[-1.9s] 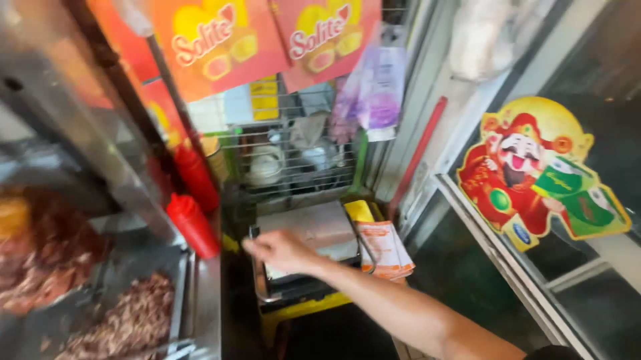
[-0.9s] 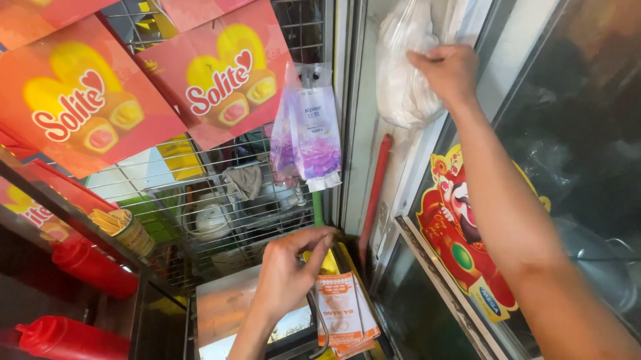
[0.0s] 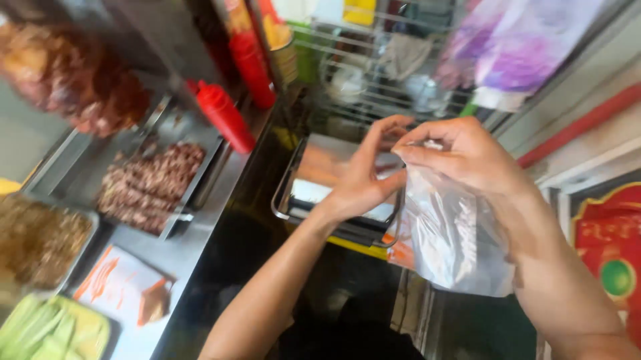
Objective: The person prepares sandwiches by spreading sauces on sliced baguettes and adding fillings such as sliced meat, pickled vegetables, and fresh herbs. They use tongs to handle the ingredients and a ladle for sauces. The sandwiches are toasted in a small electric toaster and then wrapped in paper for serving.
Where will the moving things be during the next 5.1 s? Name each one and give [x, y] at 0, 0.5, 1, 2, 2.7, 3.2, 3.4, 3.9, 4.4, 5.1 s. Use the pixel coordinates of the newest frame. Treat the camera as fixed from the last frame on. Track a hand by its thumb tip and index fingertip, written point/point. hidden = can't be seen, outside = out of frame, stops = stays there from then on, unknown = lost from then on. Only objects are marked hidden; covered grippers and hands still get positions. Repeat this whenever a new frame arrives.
clear plastic bag: [456, 232] [379, 208] [327, 204] [62, 295] [45, 328] [46, 325] [110, 281] [142, 261] [106, 272] [106, 272]
sandwich in orange-and-white paper: [125, 287] [125, 287] [125, 287] [125, 287] [120, 294] [86, 295] [107, 267] [128, 257] [103, 271] [103, 271]
left hand: [421, 177]/[404, 132] [317, 226]/[325, 211] [268, 218]/[271, 213] outside outside outside outside/[28, 359] [45, 316]/[27, 301] [178, 257]/[164, 239] [416, 264]/[412, 260]
right hand: [400, 151]/[396, 143] [374, 154]/[346, 138] [317, 170]/[312, 142] [30, 301]/[2, 284] [90, 312]/[107, 299] [46, 327]/[68, 319] [78, 304]/[91, 299] [119, 274]/[137, 260] [409, 237]/[414, 250] [429, 256]/[435, 261]

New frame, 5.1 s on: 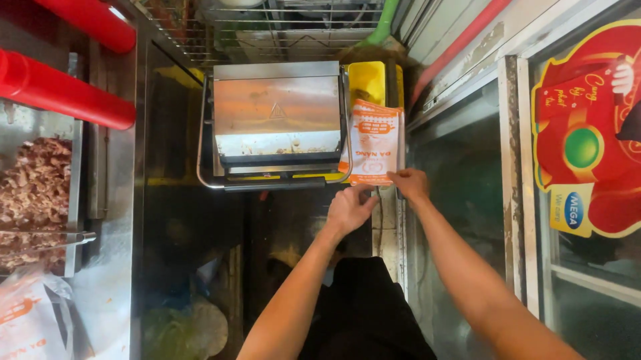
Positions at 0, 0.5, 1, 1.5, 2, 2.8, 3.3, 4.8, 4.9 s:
orange-and-white paper sleeve: hidden hidden [390, 149] [382, 129] [377, 137] [321, 147] [264, 183] [252, 210] [257, 208]
orange-and-white paper sleeve: [376, 143] [385, 144] [433, 144] [463, 134] [416, 135] [395, 145] [379, 149] stops
metal tongs: [50, 240] [50, 240] [50, 240] [50, 240] [50, 240] [50, 240] [50, 240] [213, 192] [264, 216]
left hand: [375, 197]/[371, 192] [385, 186]/[379, 189] [385, 174]/[377, 185] [375, 158]/[363, 170] [377, 160]/[375, 166] [328, 161]/[326, 182] [241, 190]/[247, 181] [244, 211]/[245, 204] [246, 205]/[250, 200]
right hand: [389, 174]/[397, 176] [410, 183]/[415, 182] [436, 157]/[440, 152] [471, 144]/[465, 138] [412, 153]/[422, 145] [400, 146]/[403, 153] [275, 187]/[273, 176] [232, 213]/[232, 214] [279, 232]/[275, 236]

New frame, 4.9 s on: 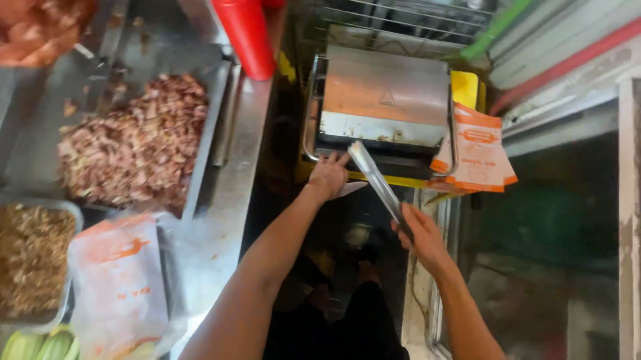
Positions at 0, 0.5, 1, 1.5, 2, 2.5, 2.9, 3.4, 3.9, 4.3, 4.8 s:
clear plastic bag: [125, 285] [125, 285] [125, 285] [125, 285] [125, 285] [125, 285] [125, 285] [125, 285] [146, 271] [146, 248] [97, 298]
orange-and-white paper sleeve: [350, 188] [371, 105] [378, 81] [354, 173] [341, 102] [228, 144] [43, 259] [81, 232] [212, 263] [122, 261] outside
metal tongs: [381, 190] [377, 173] [363, 136] [456, 271] [441, 173] [359, 152] [213, 200] [171, 133] [162, 141] stops
steel sandwich press lid: [386, 100] [409, 72] [422, 54] [384, 101] [370, 94] stops
toasted ridged baguette: hidden [385, 119] [384, 103] [442, 220] [423, 140] [323, 209] [61, 346] [75, 308] [228, 315] hidden hidden
left hand: [341, 183]/[341, 179] [349, 104]/[355, 99] [367, 83]/[357, 75] [346, 170]/[344, 162] [328, 119]/[323, 131] [293, 161]/[284, 159] outside/[46, 243] [49, 231]/[88, 229] [151, 329]/outside outside outside
right hand: [403, 206]/[391, 212] [387, 190]/[380, 191] [368, 153]/[367, 151] [481, 287]/[472, 281] [503, 187]/[478, 174] [389, 170]/[373, 153] [221, 212]/[204, 204] [144, 151]/[155, 136] [202, 253]/[208, 256] [125, 296]/[134, 274] [124, 325]/[90, 307]

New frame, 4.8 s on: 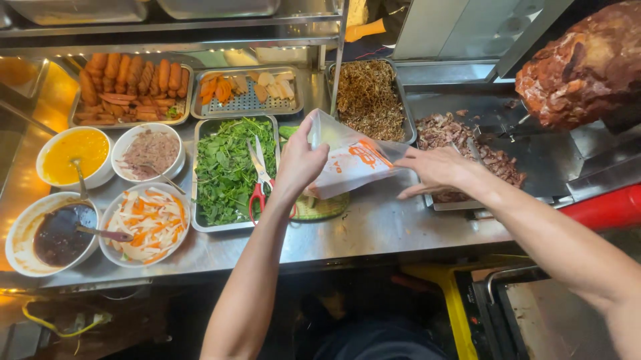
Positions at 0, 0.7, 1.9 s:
clear plastic bag: [351, 158] [417, 136] [368, 20]
orange-and-white paper sleeve: [356, 162] [421, 135] [369, 15]
left hand: [326, 150]/[322, 110] [423, 97]/[433, 70] [311, 245]/[304, 236]
right hand: [401, 193]/[397, 169] [434, 88]/[429, 53] outside

